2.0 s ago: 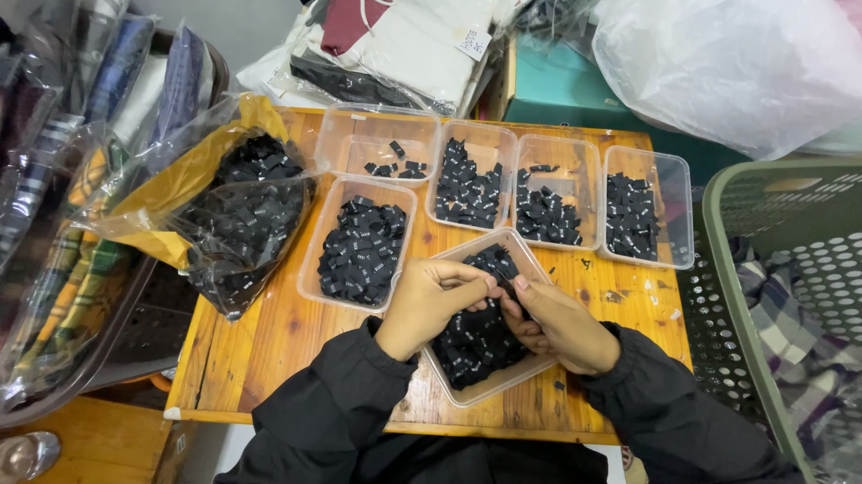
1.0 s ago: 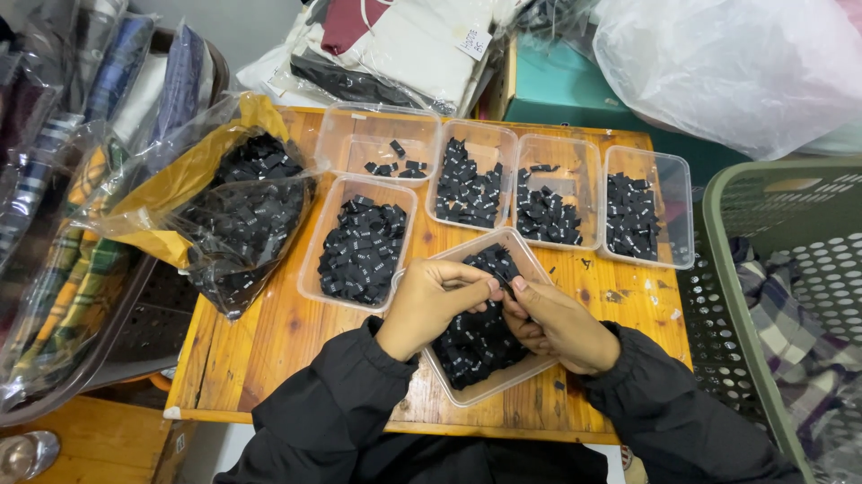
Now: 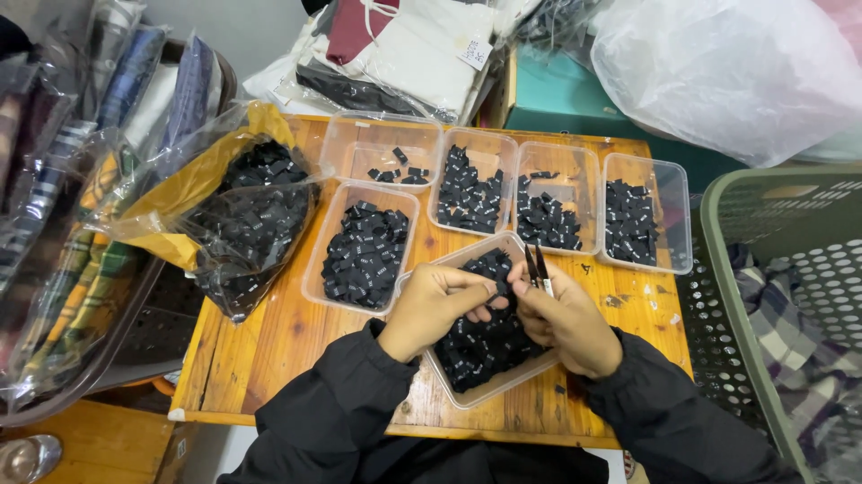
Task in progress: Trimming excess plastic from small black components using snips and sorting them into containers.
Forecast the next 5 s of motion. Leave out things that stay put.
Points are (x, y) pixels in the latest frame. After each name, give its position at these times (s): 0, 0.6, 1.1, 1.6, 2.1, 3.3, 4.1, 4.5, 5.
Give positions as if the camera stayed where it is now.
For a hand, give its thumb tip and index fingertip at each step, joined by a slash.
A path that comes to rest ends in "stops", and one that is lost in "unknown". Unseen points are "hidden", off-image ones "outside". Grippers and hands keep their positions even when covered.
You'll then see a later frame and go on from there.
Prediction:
black thread snips: (540, 273) (533, 280) (608, 229) (578, 275) (549, 293) stops
left hand: (494, 288)/(505, 282) (489, 304)/(498, 285) (482, 320)/(495, 309) (492, 296)/(503, 284) (492, 288)/(503, 277) (490, 300)/(504, 278) (489, 360)/(494, 310) (482, 313)/(498, 304) (490, 287)/(504, 271)
right hand: (516, 284)/(509, 281) (513, 293)/(510, 294) (578, 224)/(577, 237) (533, 271)/(531, 264) (516, 290)/(514, 287) (516, 298)/(514, 290) (513, 293)/(516, 288) (520, 285)/(517, 282) (516, 296)/(514, 282)

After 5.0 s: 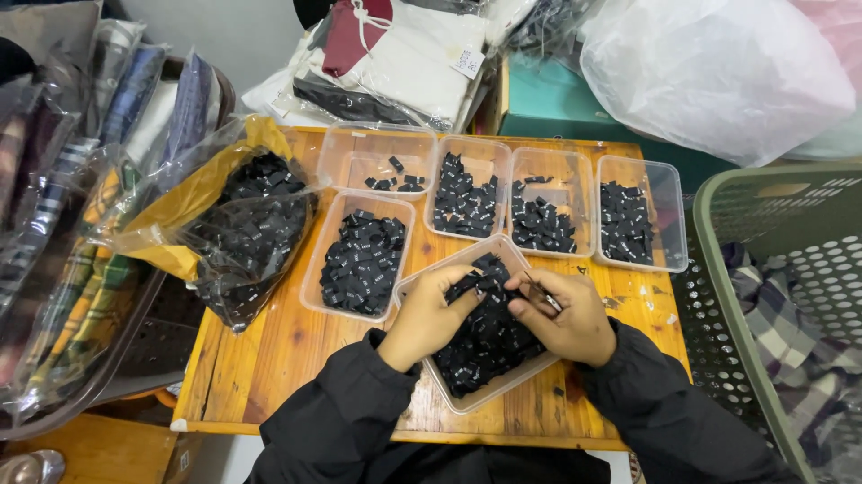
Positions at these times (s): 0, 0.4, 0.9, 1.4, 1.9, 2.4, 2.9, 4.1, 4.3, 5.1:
black thread snips: (543, 297) (547, 292) (539, 298) (539, 296) (564, 282) (525, 308) (524, 305) (524, 304) (523, 304) (538, 289)
small black tag piece: (465, 285) (462, 288) (500, 291) (498, 294) (498, 296) (503, 292) (502, 294) (503, 293) (502, 292) (506, 300)
left hand: (487, 291)/(500, 274) (481, 292)/(498, 276) (498, 291)/(510, 294) (498, 300)/(506, 294) (500, 298)/(505, 291) (498, 294)/(505, 287) (501, 296)/(508, 286) (498, 294)/(503, 286) (498, 294)/(503, 287) (504, 307)/(505, 293)
right hand: (512, 300)/(509, 286) (519, 286)/(513, 289) (507, 292)/(502, 289) (511, 295)/(506, 290) (566, 267)/(528, 276) (527, 286)/(516, 330) (526, 282)/(521, 329) (526, 282)/(525, 327) (527, 282)/(525, 328) (515, 298)/(511, 302)

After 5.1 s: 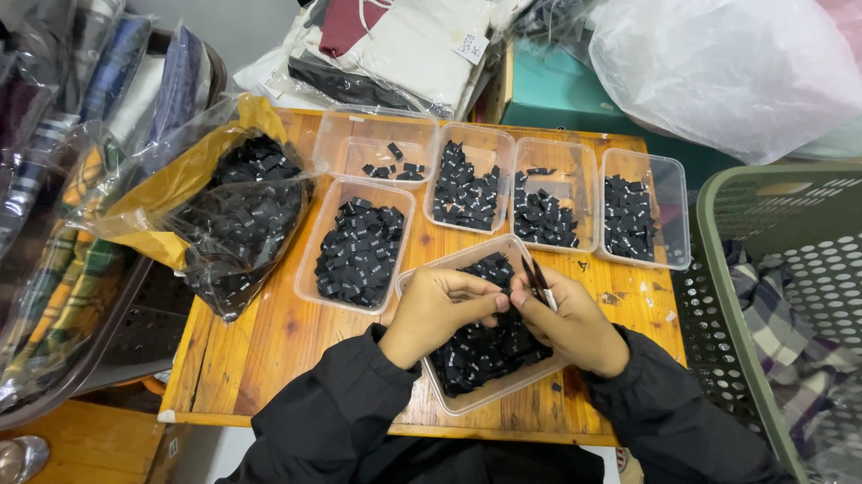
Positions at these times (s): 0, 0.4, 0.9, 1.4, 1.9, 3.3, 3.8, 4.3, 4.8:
black thread snips: (540, 285) (520, 297) (519, 303) (516, 303) (515, 302) (544, 289) (549, 281) (550, 279) (540, 286)
right hand: (516, 293)/(513, 297) (529, 277)/(511, 326) (517, 287)/(516, 332) (513, 290)/(521, 335) (512, 290)/(521, 336) (504, 305)/(502, 297) (518, 293)/(515, 292) (519, 295)/(514, 289) (512, 299)/(508, 296)

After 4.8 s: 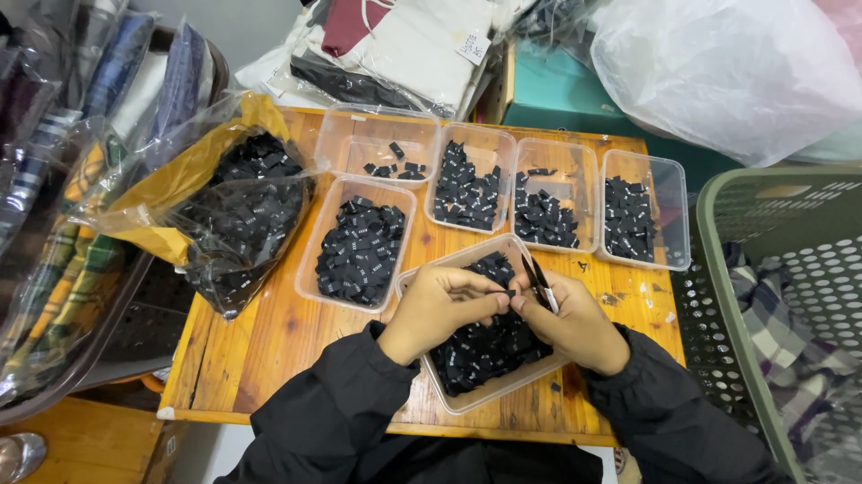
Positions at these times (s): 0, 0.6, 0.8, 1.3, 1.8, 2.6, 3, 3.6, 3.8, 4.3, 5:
black thread snips: (541, 285) (523, 293) (527, 297) (518, 295) stops
small black tag piece: (509, 293) (505, 274) (506, 271) (501, 274) stops
left hand: (506, 301)/(508, 288) (503, 275)/(508, 266) (503, 270)/(508, 262) (496, 272)/(499, 267) stops
right hand: (513, 298)/(509, 296) (529, 276)/(513, 310) (529, 269)/(513, 308) (520, 271)/(507, 309) (519, 270)/(510, 310) (520, 268)/(515, 311) stops

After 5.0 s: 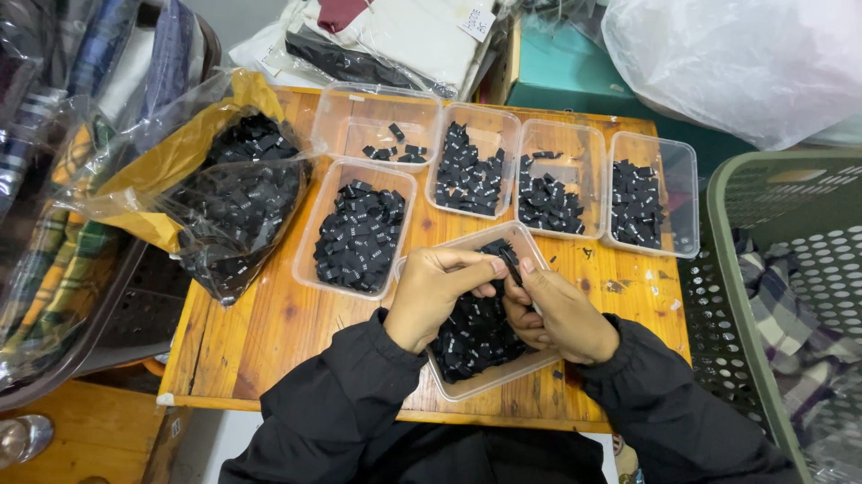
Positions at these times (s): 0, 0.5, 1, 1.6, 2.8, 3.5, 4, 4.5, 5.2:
black thread snips: (520, 281) (520, 281) (518, 281) (520, 279) (562, 250) (559, 258) (539, 185) (568, 180) (560, 224)
left hand: (500, 266)/(502, 256) (500, 267)/(502, 258) (499, 269)/(502, 259) (497, 264)/(502, 255) (490, 261)/(504, 256) (503, 272)/(510, 264) (493, 311)/(489, 291) (502, 277)/(511, 270) (493, 265)/(506, 254)
right hand: (523, 254)/(518, 304) (523, 256)/(520, 303) (523, 255)/(522, 305) (524, 253)/(518, 301) (542, 254)/(526, 264) (528, 268)/(523, 263) (504, 189)/(509, 185) (525, 188)/(523, 183) (528, 242)/(522, 235)

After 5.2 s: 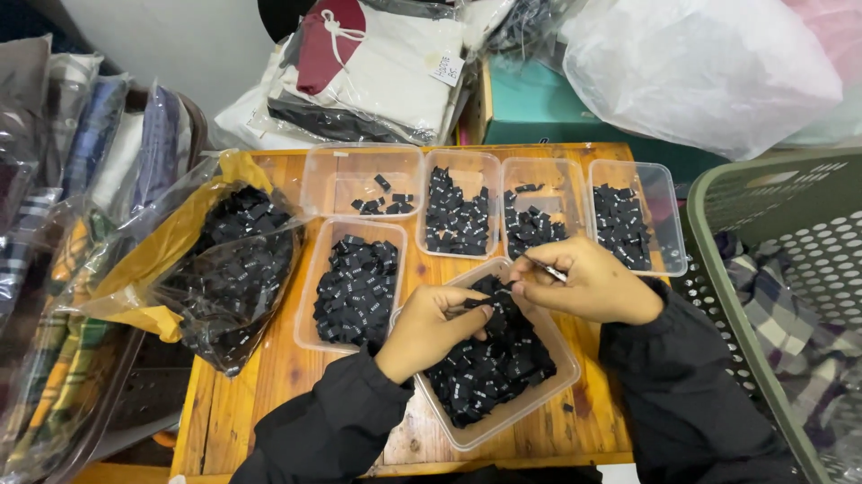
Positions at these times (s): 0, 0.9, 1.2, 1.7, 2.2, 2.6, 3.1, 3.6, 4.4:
black thread snips: (547, 269) (555, 275) (528, 270) (540, 253) (578, 216) (541, 260) (537, 262) (533, 257) (530, 255)
small black tag piece: (482, 302) (489, 294) (492, 286) (491, 278) (516, 233) (513, 248) (515, 242) stops
left hand: (489, 313)/(500, 300) (484, 294)/(488, 281) (483, 289)/(483, 272) (483, 281)/(484, 266) (519, 245)/(520, 221) (506, 254)/(510, 238) (511, 246)/(513, 234) (512, 240)/(512, 227) (514, 239)/(515, 229)
right hand: (519, 289)/(512, 283) (515, 273)/(511, 276) (497, 295)/(496, 284) (495, 272)/(495, 260) (527, 232)/(521, 225) (549, 236)/(520, 279) (541, 235)/(533, 281) stops

